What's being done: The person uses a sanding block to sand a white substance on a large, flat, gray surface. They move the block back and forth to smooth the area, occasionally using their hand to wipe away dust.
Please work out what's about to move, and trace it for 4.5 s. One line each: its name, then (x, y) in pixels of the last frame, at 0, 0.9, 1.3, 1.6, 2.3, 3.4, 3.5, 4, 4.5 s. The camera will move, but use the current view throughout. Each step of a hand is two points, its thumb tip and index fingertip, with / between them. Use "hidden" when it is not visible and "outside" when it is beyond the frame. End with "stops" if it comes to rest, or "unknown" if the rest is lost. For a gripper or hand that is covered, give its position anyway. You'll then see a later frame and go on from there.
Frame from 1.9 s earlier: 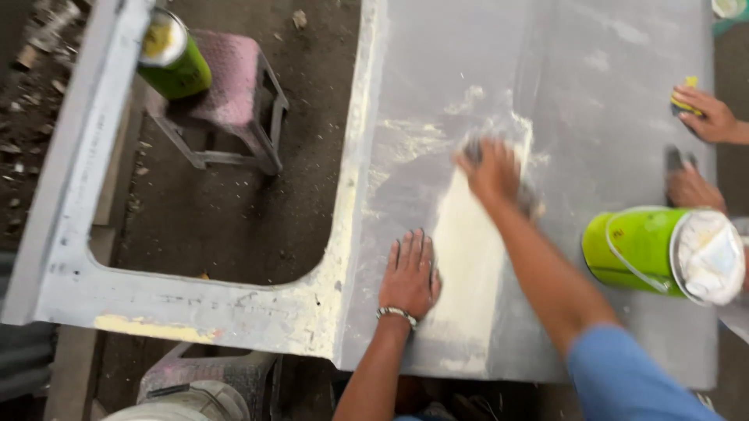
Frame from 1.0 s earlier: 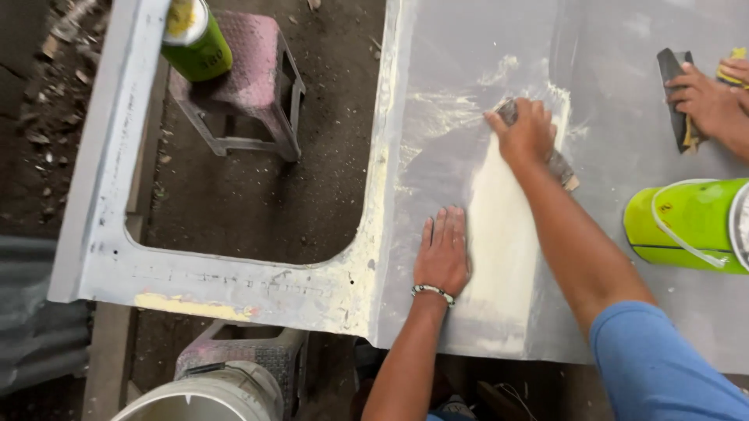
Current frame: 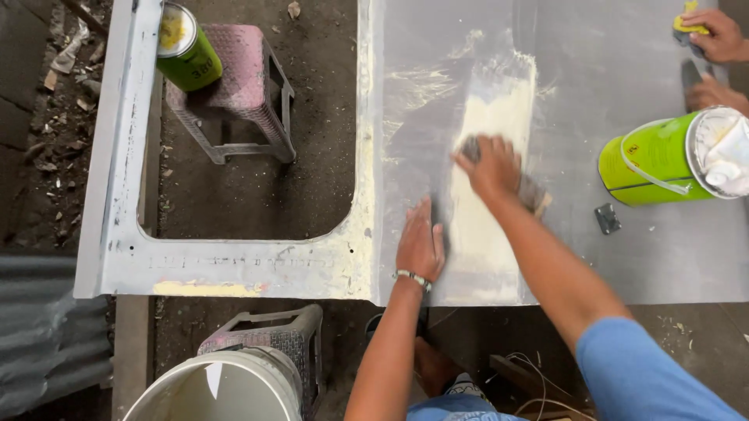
brown sanding block with sandpaper: (506, 175) (499, 211) (498, 236) (511, 261) (541, 214) (547, 191) (537, 183) (558, 203) (570, 196)
left hand: (437, 220)/(424, 195) (468, 242)/(428, 200) (470, 248)/(432, 206) (472, 247)/(438, 203) (456, 246)/(455, 213) (473, 248)/(464, 213) (483, 261)/(476, 221) (509, 206)/(507, 171) (467, 204)/(449, 168)
right hand: (453, 159)/(475, 141) (445, 192)/(466, 165) (451, 222)/(464, 196) (461, 246)/(477, 216) (491, 189)/(513, 172) (502, 161)/(526, 148) (515, 143)/(537, 137) (548, 175)/(578, 155) (455, 196)/(480, 170)

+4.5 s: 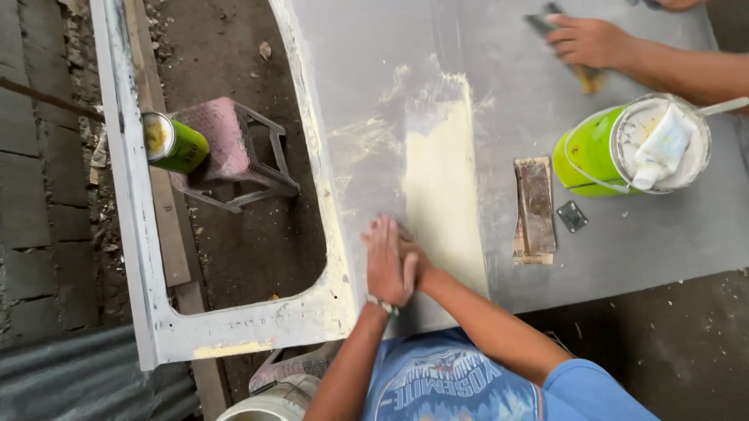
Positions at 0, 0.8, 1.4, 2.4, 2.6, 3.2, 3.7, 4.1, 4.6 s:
left hand: (413, 254)/(389, 222) (354, 176)/(329, 170) (462, 257)/(449, 222) (443, 210)/(415, 184) (444, 210)/(416, 183) (446, 208)/(421, 183) (403, 253)/(374, 228) (350, 259)/(319, 238) (320, 235)/(309, 222)
right hand: (417, 230)/(440, 198) (459, 198)/(479, 168) (411, 187)/(421, 153) (444, 113)/(477, 87) (430, 117)/(441, 88) (410, 124)/(419, 95) (421, 148)/(435, 120) (328, 224)/(313, 219) (316, 235)/(300, 239)

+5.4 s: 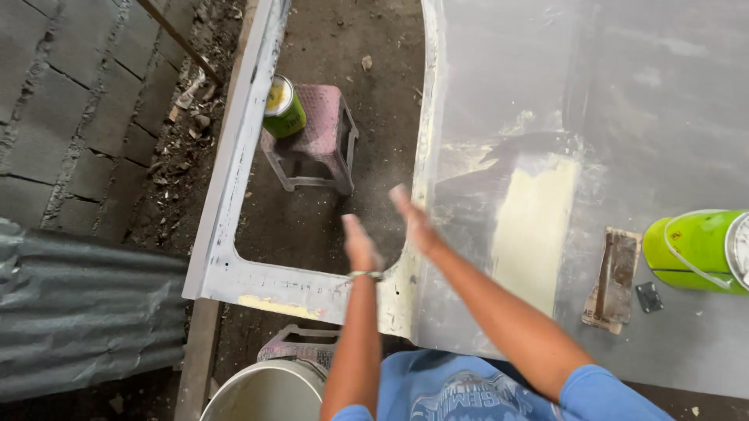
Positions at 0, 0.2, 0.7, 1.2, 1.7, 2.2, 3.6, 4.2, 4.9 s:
brown sanding block with sandpaper: (614, 278) (614, 278) (614, 278) (614, 278) (614, 278) (614, 278) (614, 278) (614, 278) (514, 248)
left hand: (343, 221)/(352, 220) (348, 212)/(359, 215) (428, 247)/(399, 226) (462, 266)/(432, 239) (468, 265)/(435, 236) (466, 266)/(435, 238) (436, 347)/(408, 310) (485, 306)/(471, 268) (457, 241)/(436, 217)
right hand: (431, 194)/(422, 178) (399, 206)/(385, 198) (447, 246)/(463, 218) (431, 226)/(427, 199) (457, 236)/(455, 206) (456, 221)/(475, 186) (503, 282)/(530, 258) (552, 258)/(596, 243) (483, 233)/(491, 207)

